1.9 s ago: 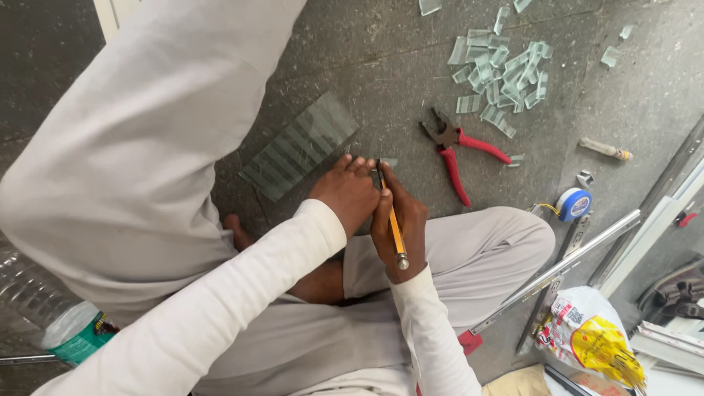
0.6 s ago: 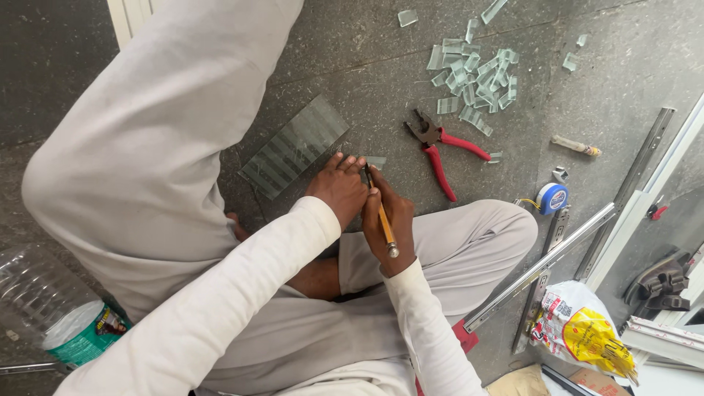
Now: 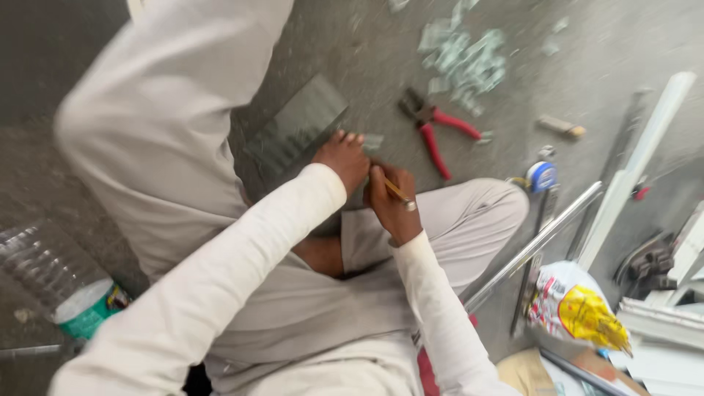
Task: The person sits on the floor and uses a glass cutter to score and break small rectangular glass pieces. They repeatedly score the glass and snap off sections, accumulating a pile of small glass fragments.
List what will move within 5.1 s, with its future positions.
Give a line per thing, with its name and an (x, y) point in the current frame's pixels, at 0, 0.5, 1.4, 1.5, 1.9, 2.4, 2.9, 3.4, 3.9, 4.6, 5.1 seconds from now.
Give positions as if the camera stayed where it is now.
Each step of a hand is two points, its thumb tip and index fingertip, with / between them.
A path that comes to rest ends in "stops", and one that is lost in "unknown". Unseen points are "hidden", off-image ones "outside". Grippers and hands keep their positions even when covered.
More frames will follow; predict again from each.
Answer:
orange-handled glass cutter: (394, 188) (436, 251) (399, 187) (412, 182) (380, 189) (389, 187) (395, 193) (394, 191) (397, 186) (409, 186) (407, 184)
small clear glass strip: (368, 141) (363, 147) (378, 137) (380, 133) (380, 135) (375, 131) (378, 145) (379, 143) (369, 140) (410, 104) hidden
left hand: (356, 168)/(354, 158) (347, 159)/(358, 138) (388, 155)/(371, 120) (387, 150)/(373, 117) (384, 151)/(368, 125) (375, 150)/(356, 129) (379, 157)/(358, 142) (383, 151)/(359, 141) (378, 146)/(358, 137) (404, 131)/(388, 94) (384, 85)/(362, 64)
right hand: (373, 166)/(368, 182) (412, 233)/(399, 243) (401, 216)/(382, 203) (411, 211)/(389, 196) (397, 206)/(372, 201) (400, 210)/(375, 206) (408, 214)/(383, 210) (402, 217)/(379, 217) (408, 215)/(384, 217) (415, 206)/(395, 201) (414, 204)/(391, 199)

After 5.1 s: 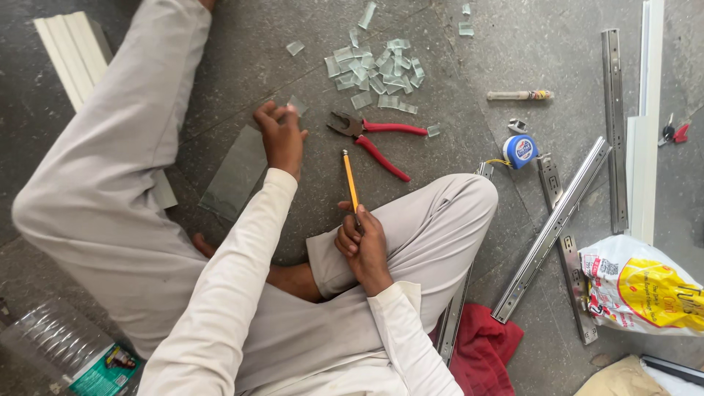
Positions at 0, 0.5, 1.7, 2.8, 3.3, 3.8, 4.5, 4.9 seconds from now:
orange-handled glass cutter: (351, 187) (350, 185) (350, 185) (336, 157) (333, 158) (325, 153) (326, 167) (329, 166)
large rectangular glass sheet: (235, 172) (235, 172) (282, 168) (280, 162) stops
left hand: (291, 106)/(273, 97) (297, 90)/(301, 91) (295, 186)/(305, 152) (291, 199)/(290, 152) (291, 190)/(288, 148) (292, 199)/(290, 151) (292, 202)/(291, 152) (295, 196)/(293, 151)
right hand: (363, 205)/(341, 206) (357, 208)/(338, 207) (333, 166)/(327, 156) (316, 158)/(316, 139) (312, 160)/(314, 140) (309, 155)/(314, 137) (309, 168)/(315, 147) (313, 160)/(314, 144)

